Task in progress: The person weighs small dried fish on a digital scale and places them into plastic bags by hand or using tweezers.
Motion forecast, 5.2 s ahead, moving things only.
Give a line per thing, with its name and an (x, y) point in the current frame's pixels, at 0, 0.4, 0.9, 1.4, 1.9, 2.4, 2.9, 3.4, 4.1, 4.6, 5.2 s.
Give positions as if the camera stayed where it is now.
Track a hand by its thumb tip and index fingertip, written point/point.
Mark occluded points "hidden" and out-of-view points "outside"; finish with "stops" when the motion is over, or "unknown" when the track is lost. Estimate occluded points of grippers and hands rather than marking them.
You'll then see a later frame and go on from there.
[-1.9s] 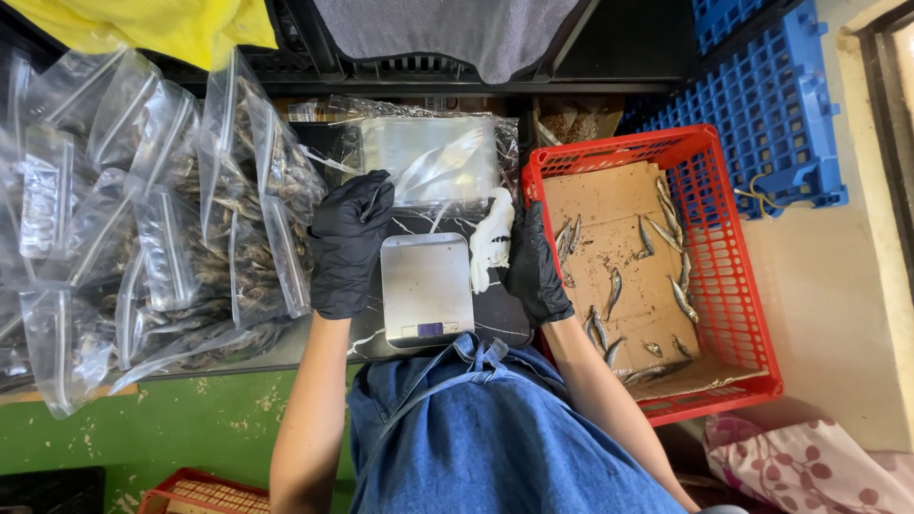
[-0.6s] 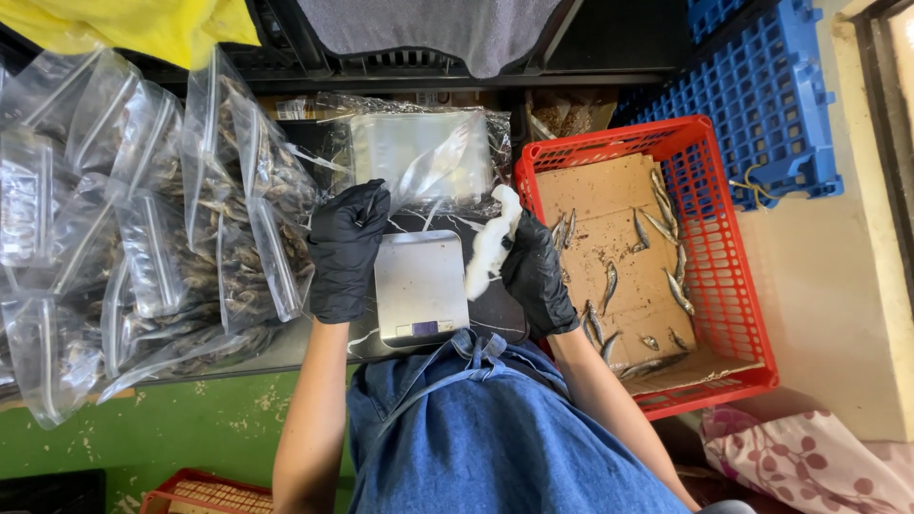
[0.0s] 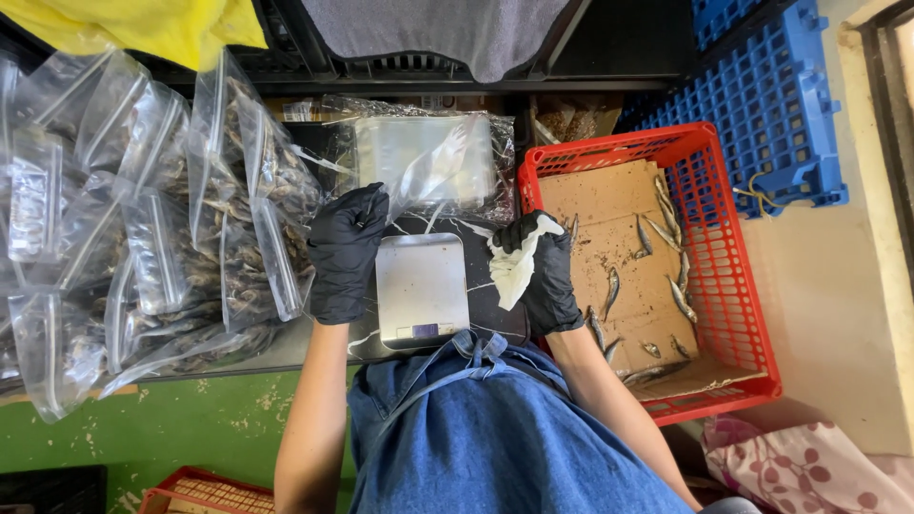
white paper tissue: (517, 261) (499, 241) (518, 269) (529, 253) (534, 276) (509, 259) (519, 276) (516, 269) (533, 242) (513, 239) (510, 219)
right hand: (535, 219)/(536, 202) (525, 226)/(515, 212) (545, 230)/(541, 218) (539, 224)/(533, 204) (524, 234)/(511, 214) (538, 224)/(512, 213) (521, 238)/(515, 236) (530, 222)/(524, 232) (515, 220)/(515, 210) (512, 218)/(510, 213) (522, 216)/(510, 204)

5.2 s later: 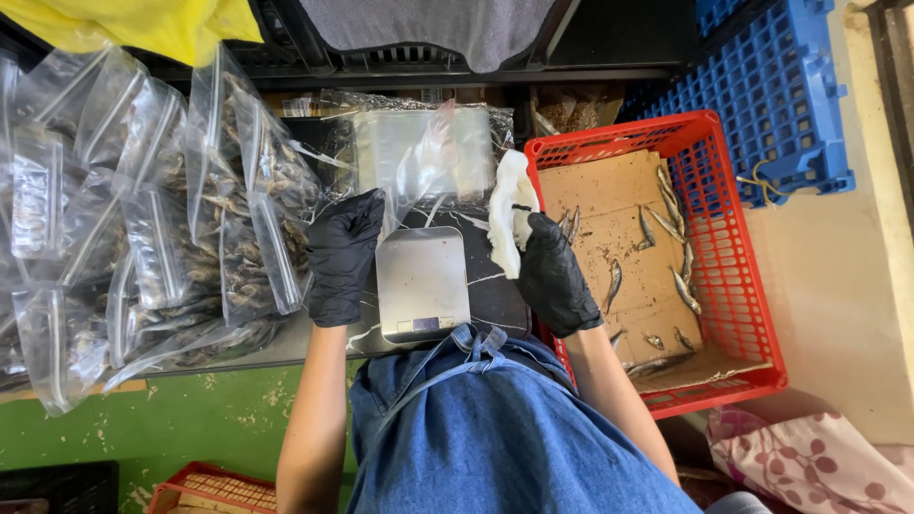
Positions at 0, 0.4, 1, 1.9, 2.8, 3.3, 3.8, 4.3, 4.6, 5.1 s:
white paper tissue: (507, 211) (541, 210) (570, 217) (569, 223) (577, 239) (576, 244) (576, 244) (490, 228) (485, 255) (483, 245)
clear empty zip bag: (424, 161) (424, 160) (425, 161) (429, 162) (427, 163) (427, 165) (429, 167) (428, 171) (428, 195) (459, 248)
left hand: (387, 202)/(378, 192) (389, 204)/(378, 193) (393, 205)/(381, 192) (391, 203)/(382, 191) (396, 207)/(384, 194) (396, 205)/(384, 195) (389, 205)/(382, 196) (392, 207)/(383, 197) (390, 206)/(376, 208) (423, 258)/(421, 247)
right hand: (519, 209)/(508, 197) (517, 221)/(521, 214) (549, 209)/(548, 224) (546, 227)/(547, 202) (522, 239)/(533, 206) (515, 241)/(519, 186) (529, 245)/(529, 200) (490, 251)/(504, 215) (474, 240)/(482, 192) (468, 225)/(470, 214)

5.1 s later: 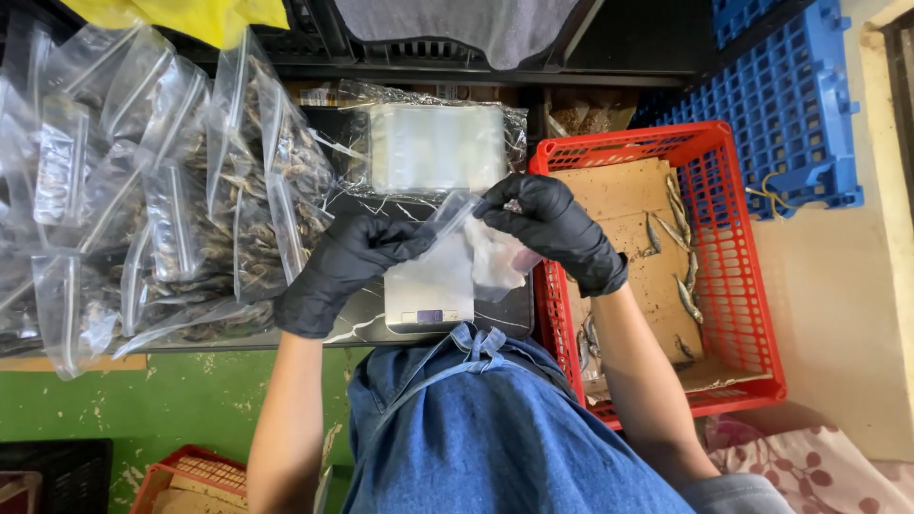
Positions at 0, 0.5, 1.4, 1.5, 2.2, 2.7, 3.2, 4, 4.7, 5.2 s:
clear empty zip bag: (468, 240) (465, 211) (480, 199) (479, 206) (490, 203) (508, 181) (553, 198) (598, 271) (591, 300) (559, 243)
left hand: (432, 247)/(431, 236) (442, 239)/(439, 230) (491, 246)/(481, 231) (490, 247)/(486, 242) (514, 243)/(510, 230) (565, 241)/(562, 227) (601, 312)/(600, 297) (564, 189)/(567, 191) (565, 220)/(574, 220) (517, 178)/(512, 170)
right hand: (479, 218)/(481, 207) (511, 230)/(498, 209) (491, 242)/(490, 241) (494, 241)/(494, 242) (524, 224)/(521, 222) (538, 211)/(527, 189) (538, 216)/(519, 196) (585, 248)/(557, 224) (579, 283)/(550, 253) (562, 277)/(567, 233)

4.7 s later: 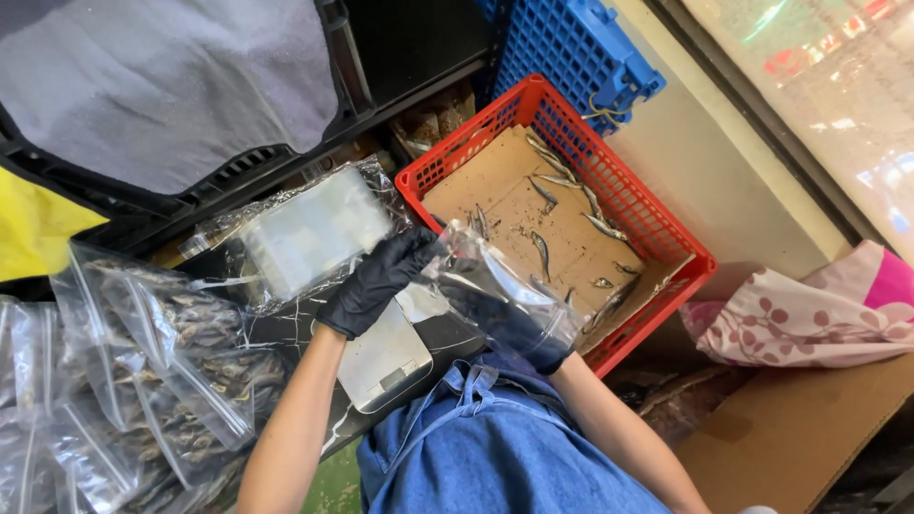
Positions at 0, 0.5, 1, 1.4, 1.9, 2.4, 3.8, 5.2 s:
clear empty zip bag: (496, 290) (436, 262) (426, 231) (478, 230) (483, 224) (480, 216) (482, 233) (477, 235)
bunch of small dried fish: (574, 193) (574, 193) (574, 193) (567, 184) (558, 191) (527, 200) (538, 191) (518, 190)
left hand: (424, 243)/(434, 237) (370, 229)/(365, 223) (516, 291)/(533, 213) (494, 259)/(488, 178) (509, 254)/(493, 176) (504, 249)/(485, 167) (508, 264)/(490, 187) (500, 271)/(477, 187)
right hand: (483, 280)/(449, 266) (448, 293)/(434, 252) (494, 262)/(489, 253) (521, 168)/(532, 137) (524, 183)/(523, 169) (530, 207)/(526, 185) (608, 230)/(611, 230) (511, 233)/(532, 191)

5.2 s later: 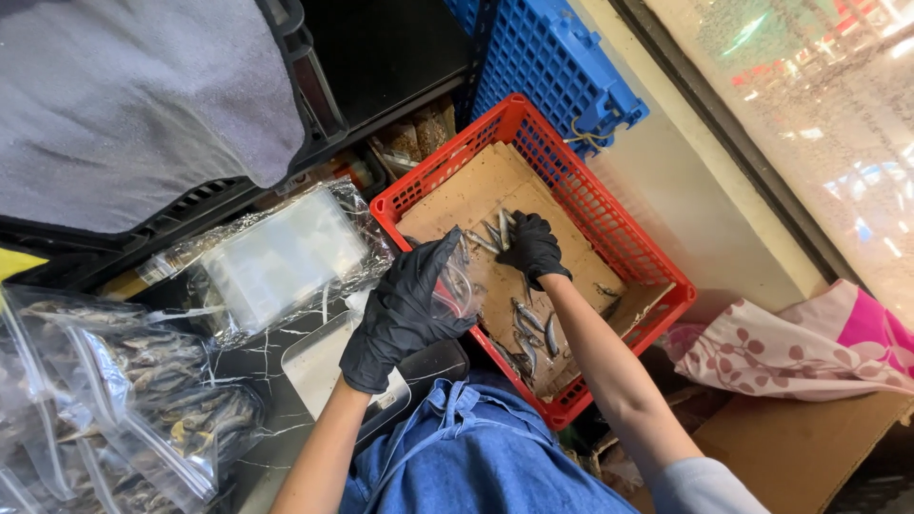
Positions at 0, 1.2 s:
right hand: (493, 258)/(515, 215) (518, 240)/(525, 240)

